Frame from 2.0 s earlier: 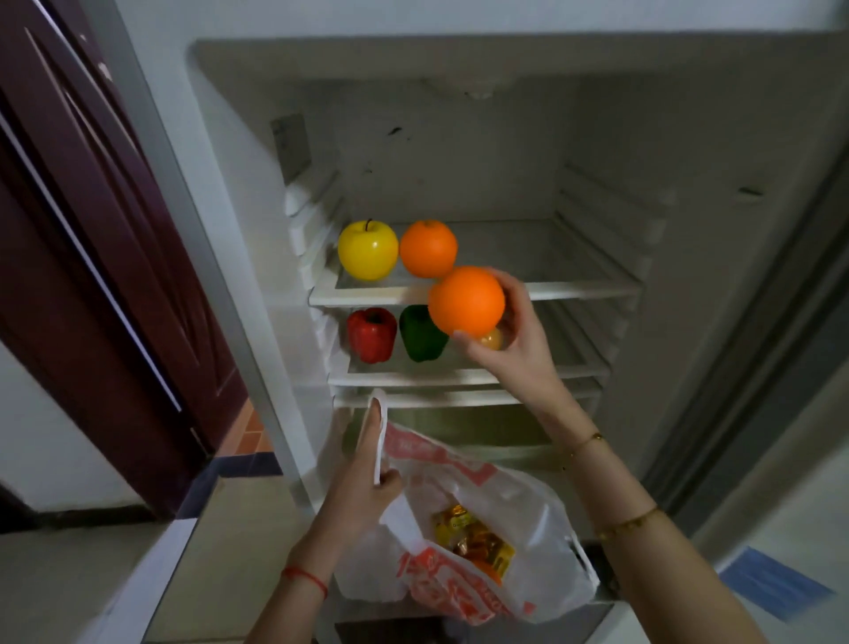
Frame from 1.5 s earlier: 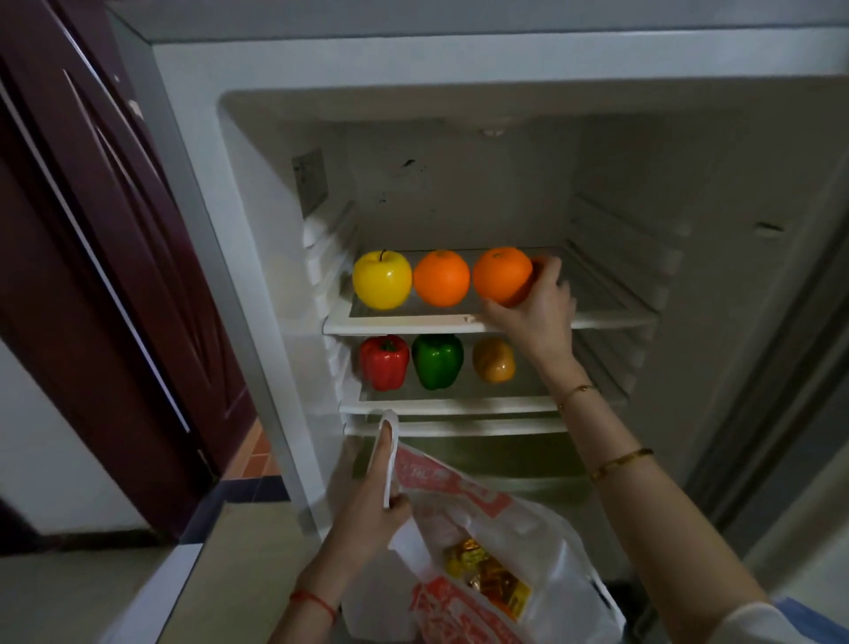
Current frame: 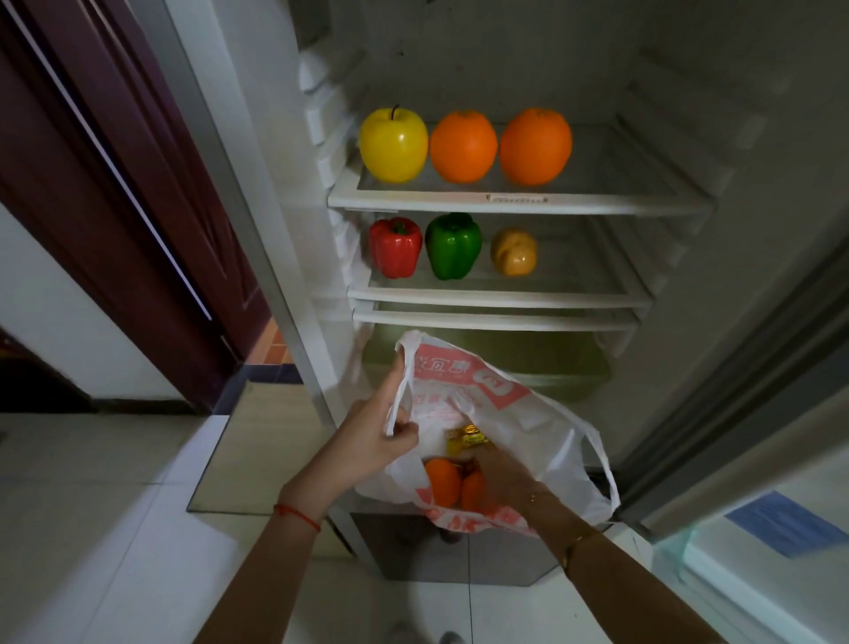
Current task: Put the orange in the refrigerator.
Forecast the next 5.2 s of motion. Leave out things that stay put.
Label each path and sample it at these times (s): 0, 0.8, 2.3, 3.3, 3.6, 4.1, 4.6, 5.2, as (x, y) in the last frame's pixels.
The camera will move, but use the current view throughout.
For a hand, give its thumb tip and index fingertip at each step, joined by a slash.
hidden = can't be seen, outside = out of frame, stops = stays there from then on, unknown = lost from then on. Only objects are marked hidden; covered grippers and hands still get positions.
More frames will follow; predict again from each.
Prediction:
orange: (476, 493) (551, 248) (603, 137) stops
orange: (443, 482) (443, 482) (443, 482) (475, 371) (568, 276) (698, 94) (643, 153) (622, 147)
white plastic bag with red print: (484, 438) (493, 442) (483, 434) (486, 445) (501, 439) (506, 440) (507, 434) (505, 430)
left hand: (422, 423)/(410, 337) (446, 394)/(430, 309) (420, 422)/(407, 337) (431, 392)/(410, 310) (454, 384)/(437, 299) (459, 377)/(441, 289) (454, 368)/(437, 284) (450, 365)/(429, 282)
right hand: (458, 498)/(459, 469) (536, 258)/(566, 232) (440, 459)/(444, 435) (467, 405)/(490, 348) (562, 299)/(589, 247) (665, 112)/(736, 36) (612, 176)/(660, 109) (585, 165)/(651, 107)

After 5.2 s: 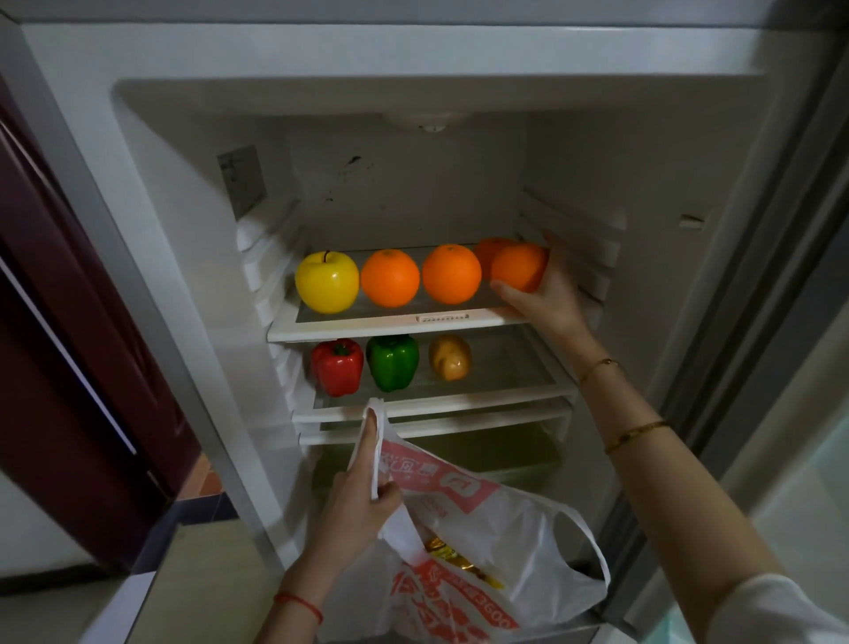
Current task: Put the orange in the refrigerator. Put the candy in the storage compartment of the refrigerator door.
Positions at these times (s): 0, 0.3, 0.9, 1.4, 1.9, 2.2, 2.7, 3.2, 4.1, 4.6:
yellow and gold wrapped candies: hidden hidden (434, 567) (434, 567) (434, 559) (429, 552) (423, 555) (479, 512) outside outside
white plastic bag with red print: (464, 547) (461, 547) (457, 562) (462, 569) (461, 566) (456, 561) (453, 557) (448, 569) (485, 582) (488, 594)
left hand: (402, 482)/(371, 402) (398, 488)/(364, 407) (401, 537)/(379, 447) (403, 576)/(386, 478) (417, 565)/(397, 472) (417, 553)/(395, 463) (411, 549)/(389, 459) (446, 536)/(421, 448) (516, 550)/(499, 457) (486, 566)/(464, 473)
right hand: (492, 285)/(534, 237) (494, 291)/(553, 239) (434, 503)/(439, 515) (486, 558)/(475, 549) (462, 553)/(445, 538) (444, 558)/(431, 541) (434, 579)/(427, 535) (476, 514)/(494, 522) outside outside

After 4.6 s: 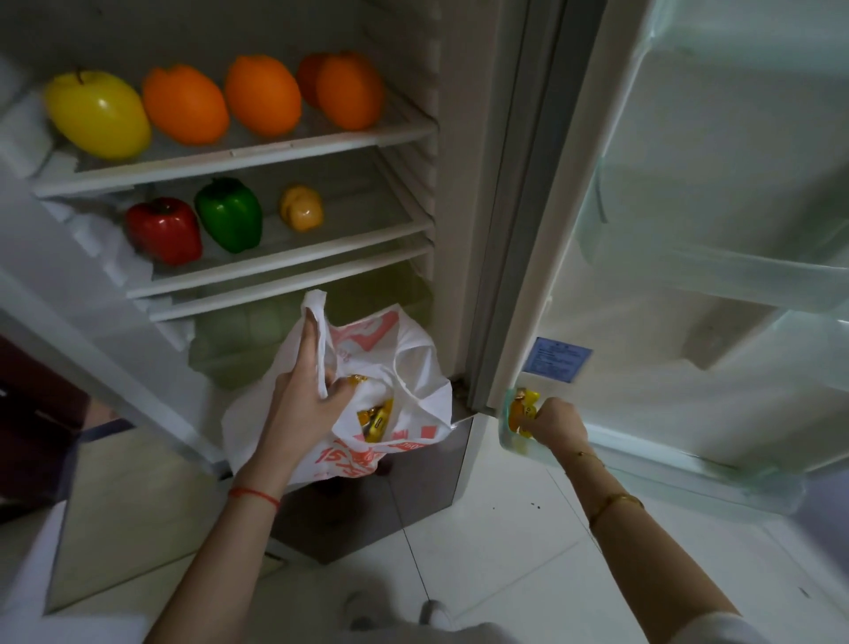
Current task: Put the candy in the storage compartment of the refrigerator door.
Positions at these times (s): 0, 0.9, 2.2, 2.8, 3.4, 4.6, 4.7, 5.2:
gold wrapped candies: (347, 420) (347, 420) (346, 429) (349, 425) (433, 374) (525, 413) stops
white plastic bag with red print: (348, 396) (333, 396) (329, 384) (329, 387) (335, 397) (351, 406) (348, 407) (339, 407)
left hand: (348, 377)/(308, 301) (291, 393)/(239, 324) (290, 386)/(248, 317) (293, 386)/(245, 318) (354, 372)/(322, 300) (367, 384)/(334, 311) (362, 388)/(327, 315) (314, 410)/(271, 339)
right hand: (518, 423)/(539, 424) (351, 415)/(349, 382) (347, 425)/(344, 409) (340, 430)/(344, 409) (418, 365)/(431, 371) (527, 403)/(545, 410) (523, 393)/(539, 405) (372, 411)/(365, 403)

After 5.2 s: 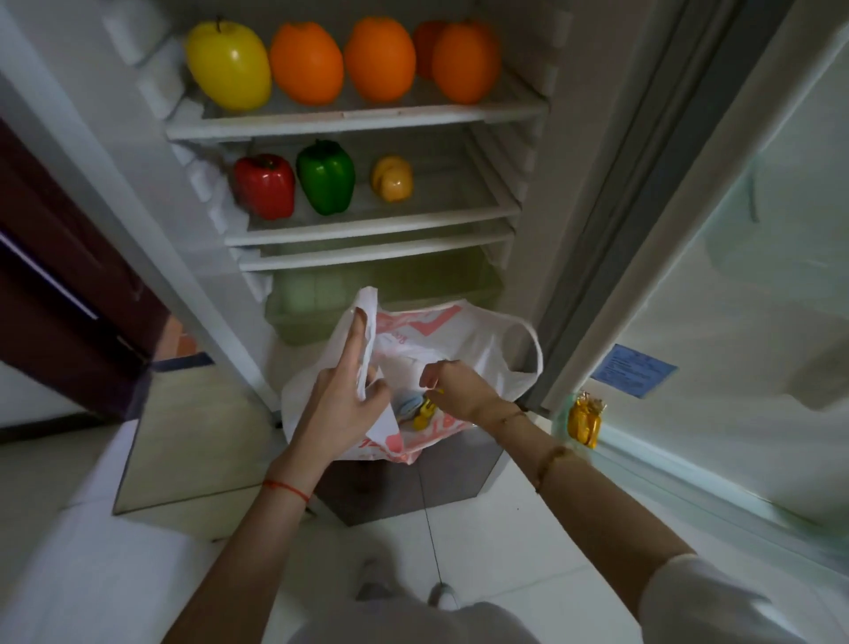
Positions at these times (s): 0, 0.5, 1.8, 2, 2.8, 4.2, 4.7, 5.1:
yellow and blue wrapped candies: (421, 413) (421, 413) (396, 414) (397, 412) (489, 346) (610, 435) stops
white plastic bag with red print: (409, 380) (406, 373) (396, 366) (398, 367) (417, 372) (453, 390) (434, 388) (406, 399)
left hand: (383, 379)/(355, 303) (360, 379)/(338, 308) (357, 364)/(335, 296) (362, 362)/(341, 292) (439, 344)/(423, 270) (471, 365)/(464, 291) (418, 372)/(388, 295) (357, 385)/(310, 311)
right hand: (431, 390)/(424, 381) (446, 425)/(437, 411) (399, 416)/(387, 391) (393, 421)/(390, 393) (482, 346)/(492, 349) (618, 412)/(634, 433) (522, 368)/(551, 333) (532, 354)/(535, 347)

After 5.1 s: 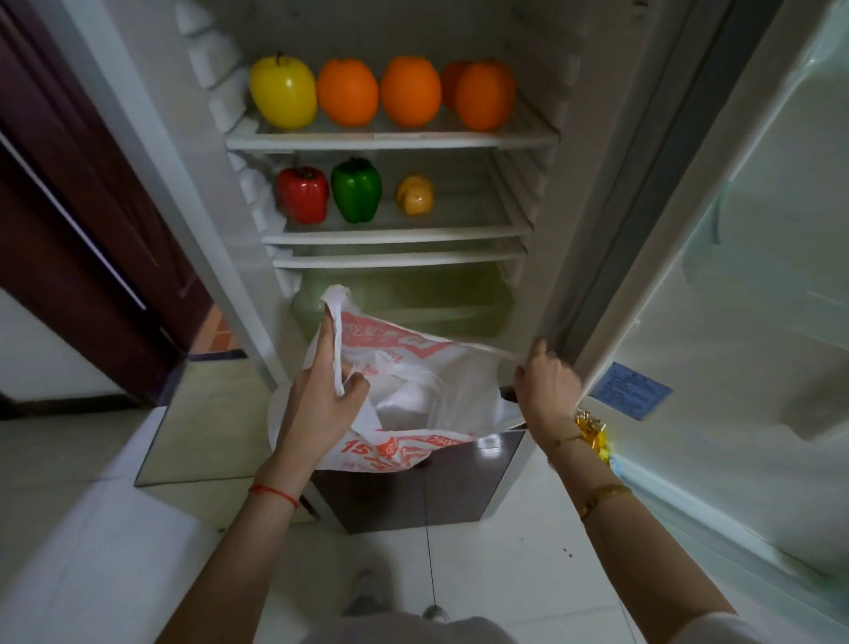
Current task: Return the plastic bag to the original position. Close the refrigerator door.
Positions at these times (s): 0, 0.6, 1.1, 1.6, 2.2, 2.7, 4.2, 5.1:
white plastic bag with red print: (405, 392) (331, 432) (256, 489) (162, 492) (190, 392) (229, 391) (237, 416) (237, 416)
left hand: (359, 370)/(325, 297) (221, 432)/(207, 397) (47, 524)/(76, 530) outside (82, 393)/(95, 402) (168, 398)/(188, 394) (157, 426)/(185, 401) outside/(660, 634)
right hand: (531, 366)/(535, 360) (378, 373)/(397, 388) (200, 428)/(212, 448) (107, 389)/(116, 411) (173, 317)/(177, 322) (222, 337)/(226, 327) (265, 517)/(299, 482) outside

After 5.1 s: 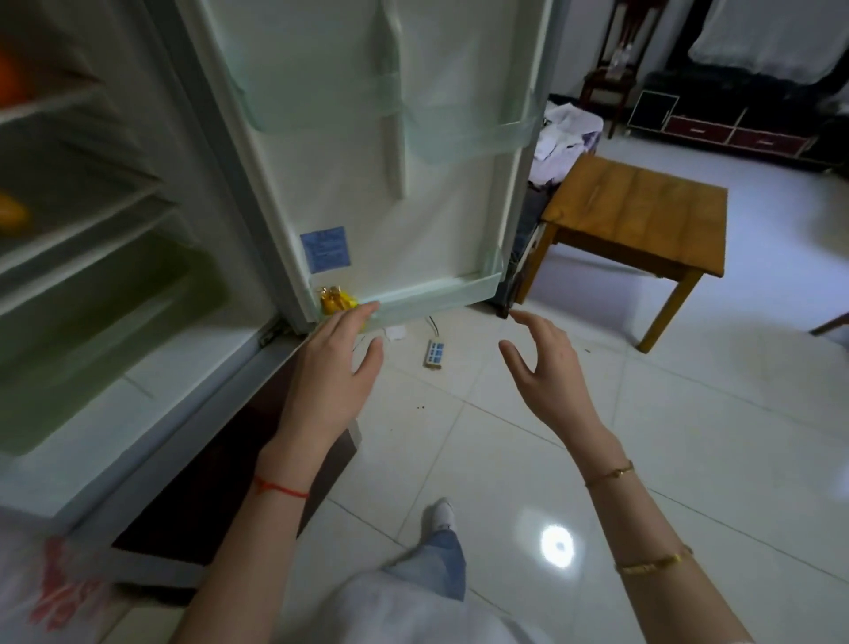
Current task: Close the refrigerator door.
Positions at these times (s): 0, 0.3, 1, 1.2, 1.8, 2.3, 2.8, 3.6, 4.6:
refrigerator door: (385, 146) (385, 146) (385, 146) (385, 146) (419, 90) (445, 123) (400, 173) (189, 232) outside
left hand: (375, 340)/(375, 303) (435, 227)/(432, 190) (502, 141)/(497, 124) (503, 145)/(501, 129) (586, 185)/(576, 146) (605, 233)/(588, 188) (579, 311)/(533, 281) (386, 528)/(280, 524) outside
right hand: (502, 344)/(509, 312) (536, 254)/(543, 233) (559, 109)/(559, 96) (560, 99)/(549, 93) (607, 122)/(588, 112) (625, 170)/(616, 151) (609, 262)/(599, 209) (379, 466)/(332, 386) outside

